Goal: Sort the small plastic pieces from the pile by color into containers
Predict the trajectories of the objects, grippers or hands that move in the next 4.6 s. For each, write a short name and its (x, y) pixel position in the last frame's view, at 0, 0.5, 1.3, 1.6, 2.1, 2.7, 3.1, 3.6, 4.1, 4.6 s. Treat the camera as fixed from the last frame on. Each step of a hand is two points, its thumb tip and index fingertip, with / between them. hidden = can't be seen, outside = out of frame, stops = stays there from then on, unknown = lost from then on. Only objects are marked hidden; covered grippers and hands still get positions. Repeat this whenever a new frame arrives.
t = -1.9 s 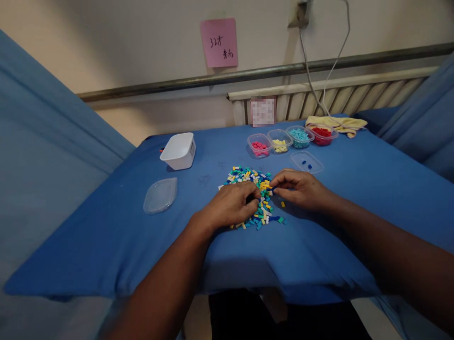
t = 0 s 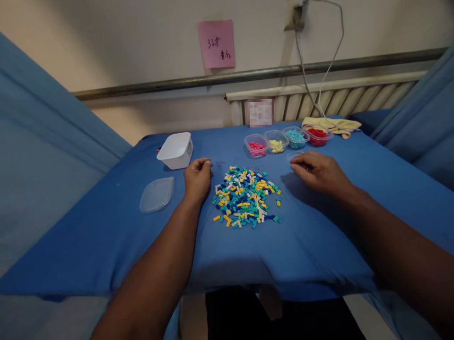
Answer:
small dark blue plastic piece: (269, 217) (284, 192) (302, 162) hidden hidden hidden hidden hidden hidden hidden
left hand: (210, 162)/(209, 161) (214, 164)/(215, 163) (215, 164)/(215, 163) (215, 164)/(216, 163) (217, 166)/(218, 165) stops
right hand: (293, 168)/(289, 167) (271, 220)/(269, 221) (304, 159)/(304, 159) (290, 169)/(284, 168) (275, 192)/(267, 191) (279, 197)/(273, 195) (276, 197)/(273, 199) (275, 191)/(270, 191) (295, 160)/(291, 155) (270, 189)/(266, 191)

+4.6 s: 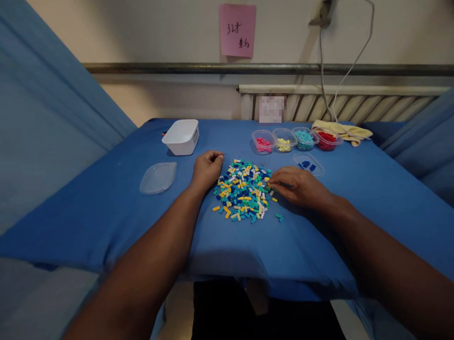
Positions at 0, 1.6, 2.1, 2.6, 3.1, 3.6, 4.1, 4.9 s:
right hand: (272, 186)/(267, 188) (271, 181)/(261, 177) (272, 182)/(264, 179) (270, 181)/(261, 178) (270, 182)/(261, 180) (268, 182)/(262, 182) (296, 164)/(292, 162) (273, 180)/(265, 182)

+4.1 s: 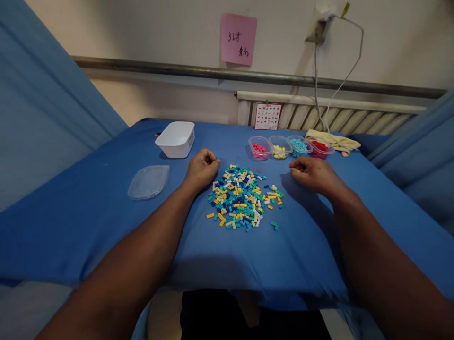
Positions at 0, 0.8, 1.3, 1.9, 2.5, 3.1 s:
right hand: (292, 172)/(288, 170) (270, 187)/(262, 189) (261, 187)/(254, 188) (268, 188)/(264, 188) (287, 170)/(283, 166) (269, 178)/(260, 174)

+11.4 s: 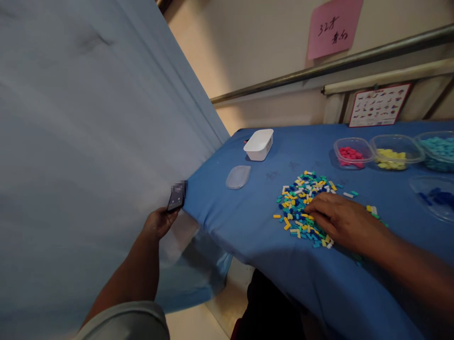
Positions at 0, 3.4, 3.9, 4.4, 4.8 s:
right hand: (312, 214)/(305, 215) (319, 204)/(307, 203) (320, 206)/(306, 204) (329, 204)/(318, 205) (327, 200)/(317, 198)

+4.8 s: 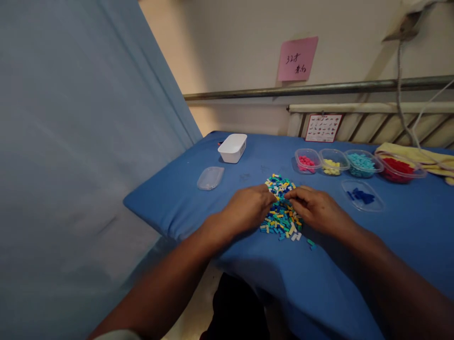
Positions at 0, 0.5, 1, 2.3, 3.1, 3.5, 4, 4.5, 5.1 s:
left hand: (270, 204)/(275, 206) (256, 176)/(261, 174) (260, 175)/(265, 173) stops
right hand: (291, 201)/(283, 200) (280, 210)/(274, 208) (285, 210)/(279, 208) (368, 184)/(365, 181) (280, 207)/(268, 208) (280, 212)/(272, 209) (282, 207)/(275, 208) (292, 196)/(291, 193) (319, 194)/(312, 194)

